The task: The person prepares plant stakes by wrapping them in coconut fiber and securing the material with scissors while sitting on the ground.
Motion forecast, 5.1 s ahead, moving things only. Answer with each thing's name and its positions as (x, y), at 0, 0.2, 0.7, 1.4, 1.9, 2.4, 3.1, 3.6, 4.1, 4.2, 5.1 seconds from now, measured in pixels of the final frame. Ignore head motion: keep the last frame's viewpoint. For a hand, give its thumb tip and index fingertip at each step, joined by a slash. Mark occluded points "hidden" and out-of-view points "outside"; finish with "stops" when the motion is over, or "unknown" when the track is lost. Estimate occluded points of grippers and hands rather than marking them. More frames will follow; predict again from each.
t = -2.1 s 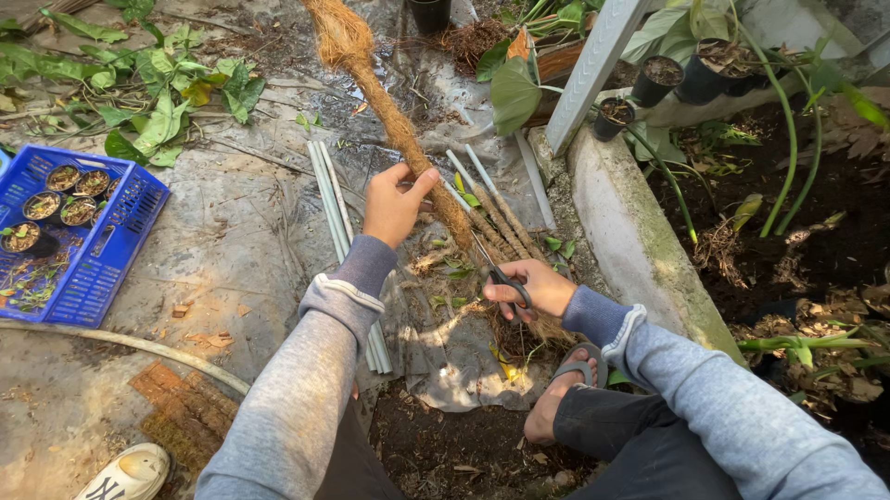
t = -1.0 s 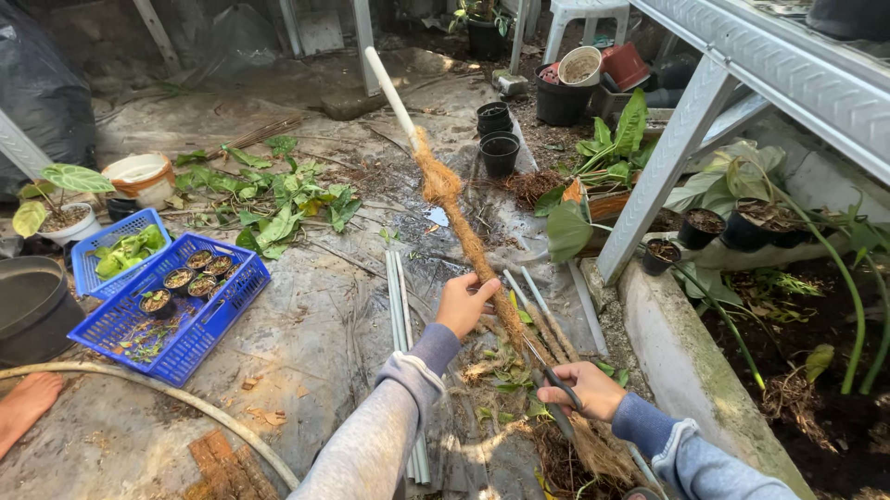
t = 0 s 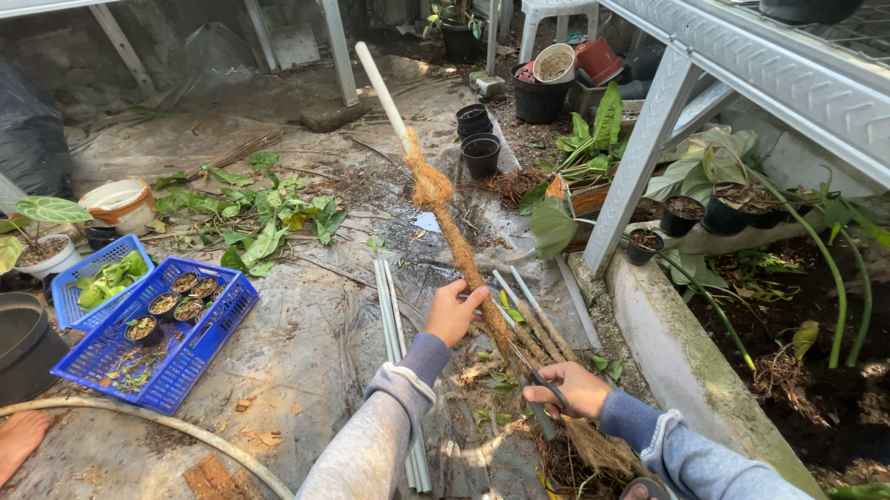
right hand: (526, 392)/(537, 400) (524, 393)/(536, 399) (525, 398)/(538, 402) (525, 403)/(542, 404) (525, 404)/(545, 404) (525, 406)/(542, 405) (526, 408)/(543, 406) stops

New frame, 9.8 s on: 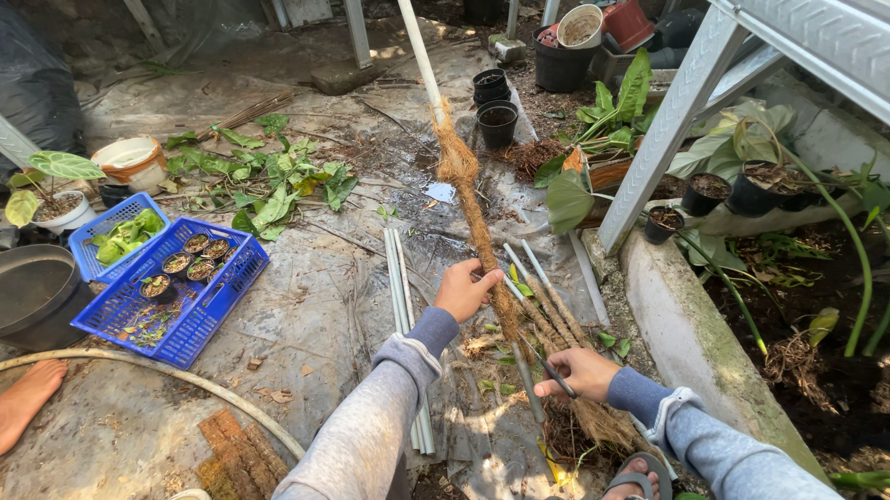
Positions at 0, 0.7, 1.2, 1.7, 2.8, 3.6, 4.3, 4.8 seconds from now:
black-handled scissors: (548, 367) (548, 366) (548, 366) (548, 365) (549, 364) (549, 356) (552, 352) (553, 348)
right hand: (537, 391)/(558, 388) (536, 392)/(558, 388) (537, 394)/(556, 387) (536, 393)/(559, 386) (537, 379)/(546, 388) (544, 367)/(549, 387) (546, 371)/(557, 380) (536, 365)/(553, 370)

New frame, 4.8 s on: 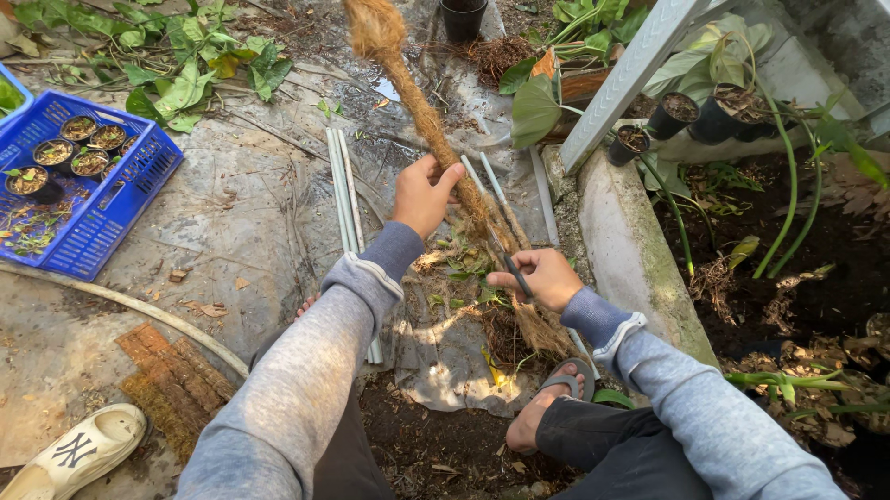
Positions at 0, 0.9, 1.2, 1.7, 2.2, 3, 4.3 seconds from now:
coconut fiber wrapped pole: (428, 125) (435, 134) (431, 130) (447, 138) (456, 140) (460, 144) (487, 182)
left hand: (459, 169)/(452, 175) (462, 175)/(458, 183) (461, 171)/(458, 178) (475, 182)/(472, 188) (479, 187)/(476, 189) (485, 191)/(478, 194) (489, 221)/(486, 216)
right hand: (492, 281)/(508, 286) (507, 280)/(519, 294) (506, 285)/(516, 291) (507, 282)/(517, 285) (508, 278)/(516, 293) (506, 270)/(509, 281) (494, 294)/(505, 303)

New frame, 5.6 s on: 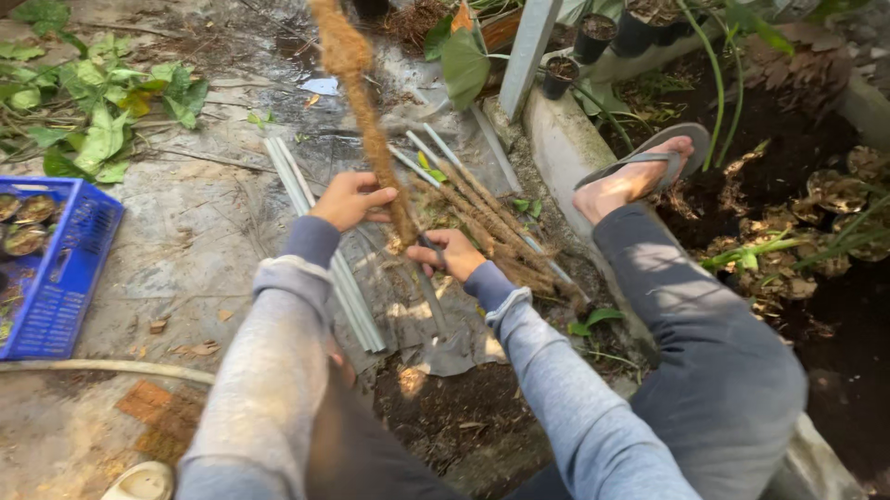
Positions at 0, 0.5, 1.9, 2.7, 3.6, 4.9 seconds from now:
coconut fiber wrapped pole: (374, 144) (290, 170) (329, 161) (325, 154) (332, 158) (347, 157)
black-handled scissors: (424, 243) (388, 267) (392, 264) (393, 262) (391, 265) (393, 258)
left hand: (386, 195)/(393, 192) (341, 211)/(341, 208) (356, 200)/(347, 187) (354, 191)/(342, 181) (359, 204)/(353, 195) (366, 205)/(351, 196)
right hand: (406, 254)/(412, 260) (370, 285)/(395, 280) (378, 284)/(393, 282) (383, 278)/(390, 284) (377, 288)/(390, 286) (387, 263)/(392, 284)

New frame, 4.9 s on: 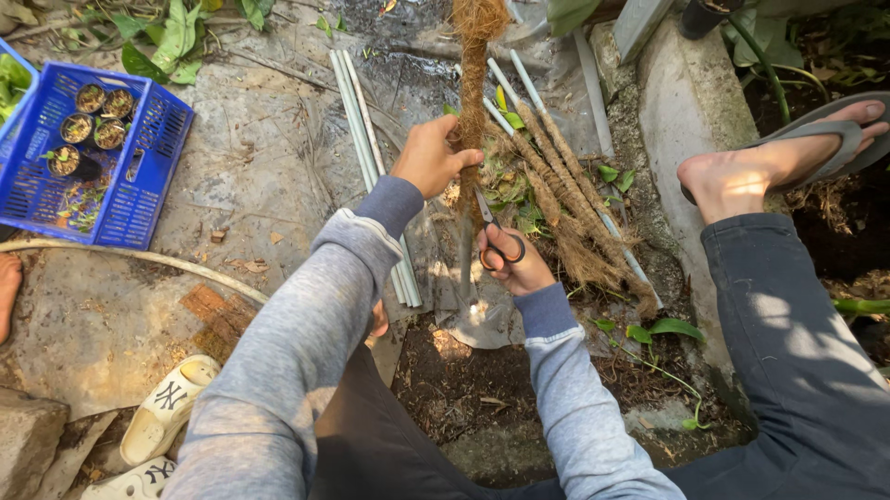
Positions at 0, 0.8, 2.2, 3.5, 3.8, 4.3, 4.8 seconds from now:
coconut fiber wrapped pole: (473, 94) (466, 91) (496, 92) (490, 87) (480, 84) (497, 92) (501, 85)
black-handled scissors: (489, 222) (483, 226) (509, 223) (500, 220) (505, 218) (505, 226) (505, 215)
left hand: (478, 155)/(464, 141) (491, 149)/(456, 145) (498, 156)/(487, 132) (502, 153)/(475, 130) (496, 152)/(470, 132) (493, 161)/(491, 134) (497, 151)/(486, 117)
right hand: (482, 227)/(479, 248) (456, 241)/(482, 247) (523, 239)/(496, 247) (464, 231)/(502, 238) (477, 236)/(503, 239) (505, 241)/(493, 249) (498, 228)/(495, 244)

